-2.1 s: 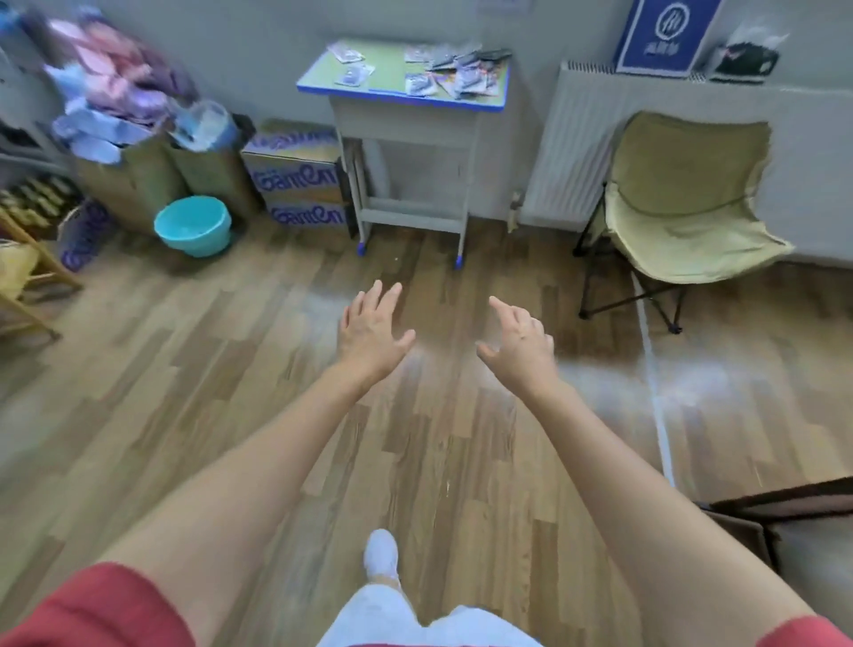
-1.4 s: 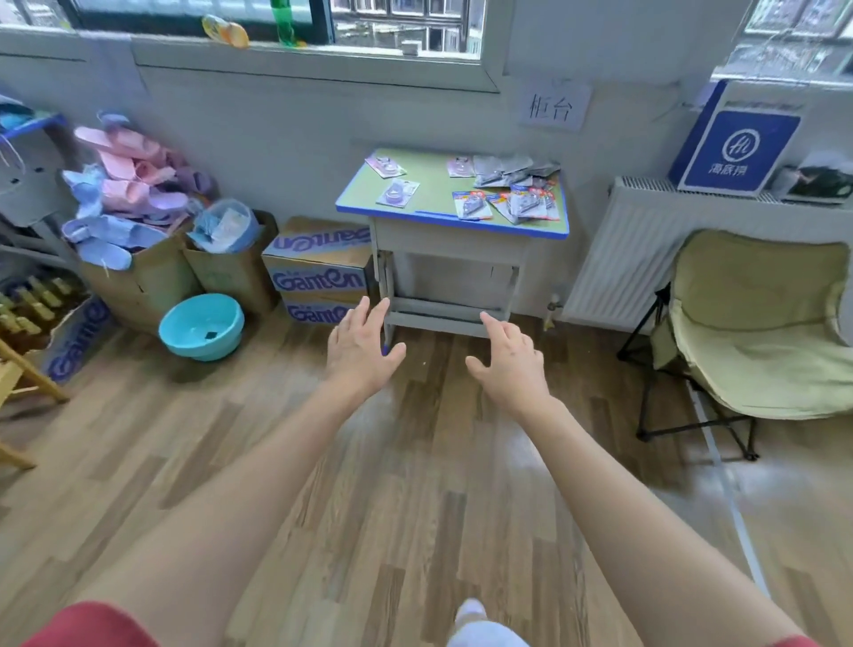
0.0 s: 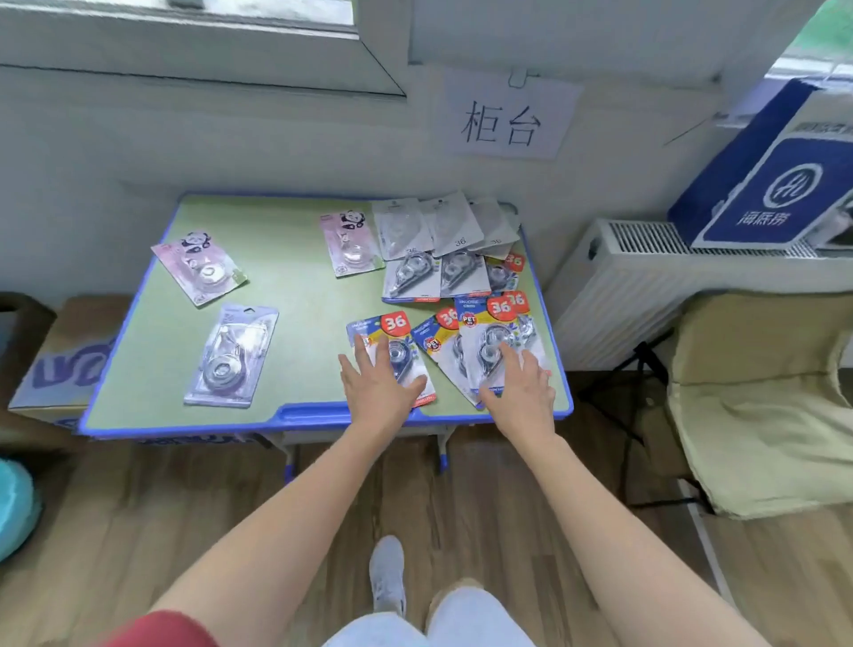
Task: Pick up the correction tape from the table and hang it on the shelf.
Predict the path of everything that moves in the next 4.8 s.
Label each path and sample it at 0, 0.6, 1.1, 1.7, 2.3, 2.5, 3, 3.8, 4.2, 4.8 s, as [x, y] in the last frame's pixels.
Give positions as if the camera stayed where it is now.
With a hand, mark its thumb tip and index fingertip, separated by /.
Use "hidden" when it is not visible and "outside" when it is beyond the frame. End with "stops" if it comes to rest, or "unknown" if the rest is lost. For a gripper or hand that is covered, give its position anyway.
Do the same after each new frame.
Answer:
blue and red 36 correction tape pack: [392, 358] [392, 358] [389, 368] [360, 375] [500, 548] outside outside hidden hidden hidden
blue and red 36 correction tape pack: [492, 344] [489, 341] [488, 341] [483, 373] outside outside hidden hidden hidden hidden
left hand: [419, 370]/[378, 331] [428, 360]/[376, 325] [419, 376]/[384, 330] [393, 392]/[372, 336] [520, 596]/[535, 510] outside outside unknown
right hand: [483, 380]/[507, 339] [456, 361]/[490, 320] [456, 358]/[491, 310] [453, 386]/[503, 347] outside outside unknown

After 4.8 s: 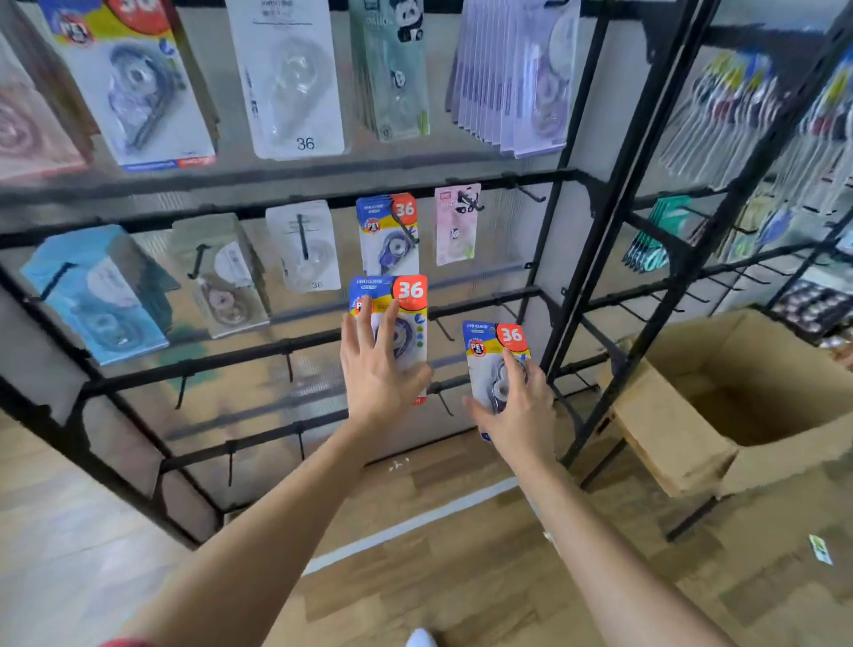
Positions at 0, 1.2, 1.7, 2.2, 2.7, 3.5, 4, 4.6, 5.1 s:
blue and red 36 correction tape pack: [389, 339] [395, 253] [394, 230] [396, 232] [396, 232] [396, 232] hidden hidden hidden
blue and red 36 correction tape pack: [500, 378] [478, 296] [464, 275] [442, 277] [437, 283] [417, 270] [396, 242] stops
left hand: [423, 365]/[394, 304] [423, 277]/[399, 226] [409, 273]/[390, 218] [385, 295]/[357, 251] [378, 296]/[349, 252] [373, 296]/[345, 252] [360, 286]/[335, 241] [365, 358]/[339, 317] [406, 477]/[370, 434]
right hand: [464, 400]/[507, 353] [450, 316]/[482, 278] [438, 294]/[467, 255] [420, 304]/[446, 262] [415, 311]/[443, 265] [395, 317]/[419, 259] [377, 274]/[397, 225] [405, 344]/[409, 302] [462, 455]/[454, 407]

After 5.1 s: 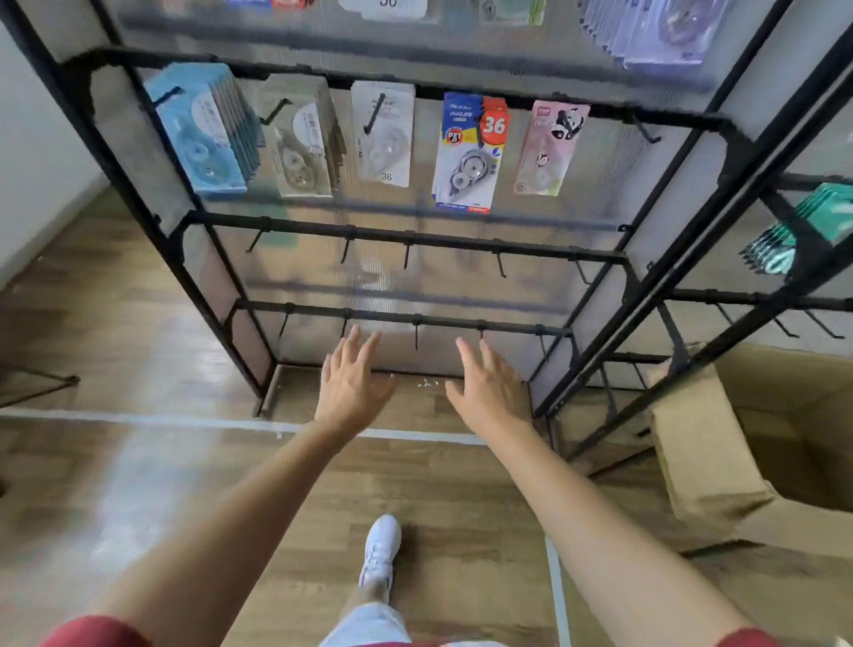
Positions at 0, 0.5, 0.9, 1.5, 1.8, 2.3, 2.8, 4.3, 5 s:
left hand: [392, 374]/[374, 326] [226, 580]/[180, 524] outside unknown
right hand: [450, 376]/[462, 332] [292, 541]/[304, 479] outside unknown

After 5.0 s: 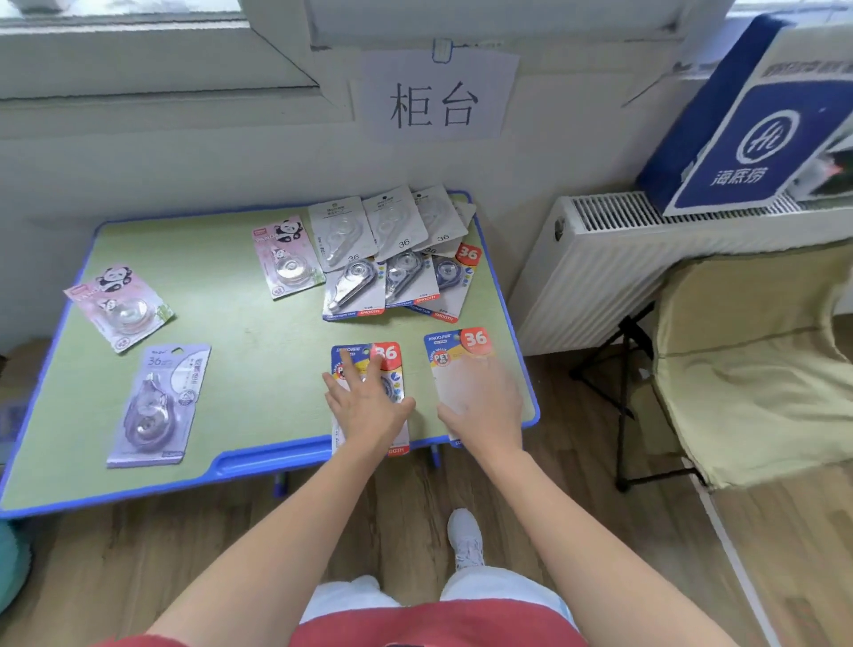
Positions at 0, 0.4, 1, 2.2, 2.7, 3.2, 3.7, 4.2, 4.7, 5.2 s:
blue and red 36 correction tape pack: [369, 398] [368, 428] outside hidden hidden hidden hidden hidden hidden hidden
blue and red 36 correction tape pack: [465, 380] [468, 478] outside hidden hidden hidden hidden hidden hidden hidden
left hand: [406, 393]/[373, 351] [404, 443]/[394, 381] outside unknown
right hand: [441, 398]/[470, 353] [434, 485]/[486, 449] outside unknown

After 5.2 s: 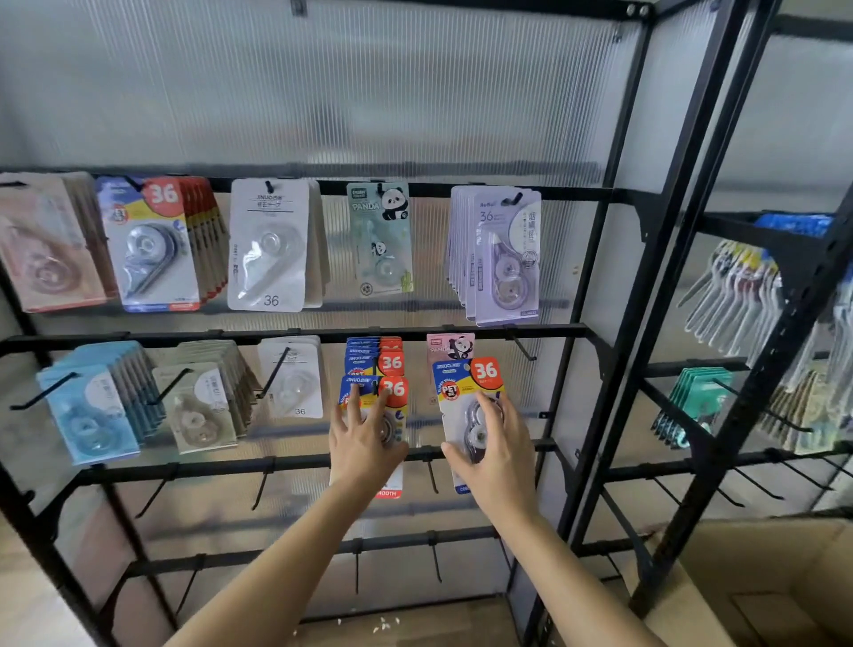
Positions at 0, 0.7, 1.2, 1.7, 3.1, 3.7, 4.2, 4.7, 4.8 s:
blue and red 36 correction tape pack: [372, 435] [375, 399] [371, 382] [371, 382] hidden hidden hidden hidden hidden
blue and red 36 correction tape pack: [472, 422] [459, 412] [391, 441] [381, 440] [377, 402] [377, 402] hidden hidden hidden
left hand: [406, 437]/[381, 382] [389, 417]/[375, 374] [330, 439]/[310, 394] [310, 436]/[293, 382] [261, 526]/[250, 455] outside unknown
right hand: [441, 440]/[477, 394] [437, 435]/[461, 387] [364, 472]/[394, 419] [358, 469]/[388, 416] [387, 523]/[401, 455] outside unknown

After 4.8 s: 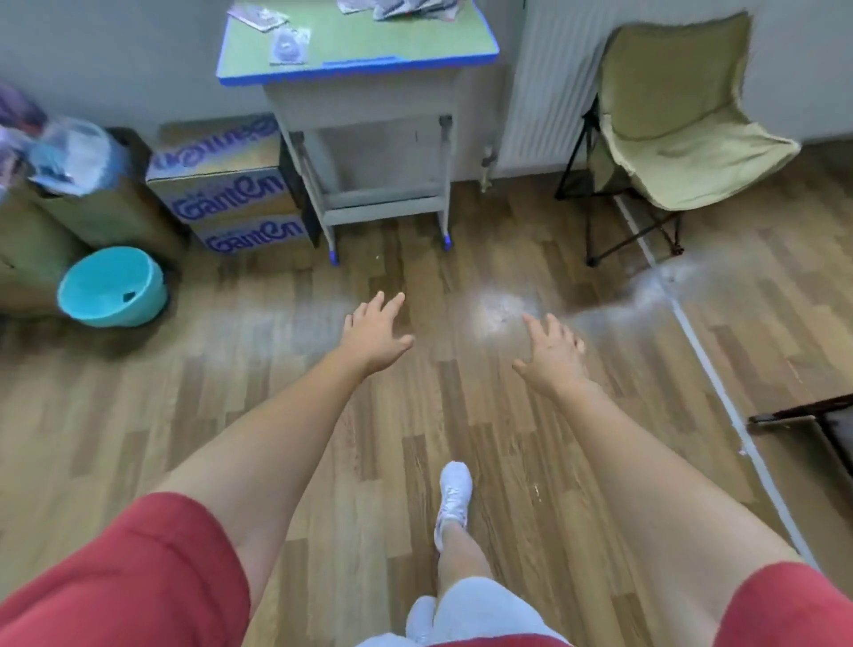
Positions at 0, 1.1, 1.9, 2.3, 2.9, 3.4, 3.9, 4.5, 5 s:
purple correction tape pack: [289, 45] [289, 45] [289, 50] [291, 50] [290, 59] [299, 61] [348, 76] [406, 125] [494, 236]
blue and red 36 correction tape pack: hidden outside outside outside outside outside [419, 29] [452, 129] [499, 317]
left hand: [410, 333]/[398, 289] [313, 54]/[298, 28] [313, 50]/[288, 30] [313, 35]/[298, 47] [308, 63]/[290, 49] [314, 65]/[305, 55] [364, 84]/[359, 71] [411, 143]/[422, 133] [492, 256]/[518, 248]
right hand: [515, 356]/[529, 310] [387, 59]/[396, 28] [374, 13]/outside [363, 14]/outside [364, 28]/[382, 6] [368, 44]/[389, 24] [414, 85]/[441, 65] [446, 187]/[490, 182] [483, 350]/[533, 380]

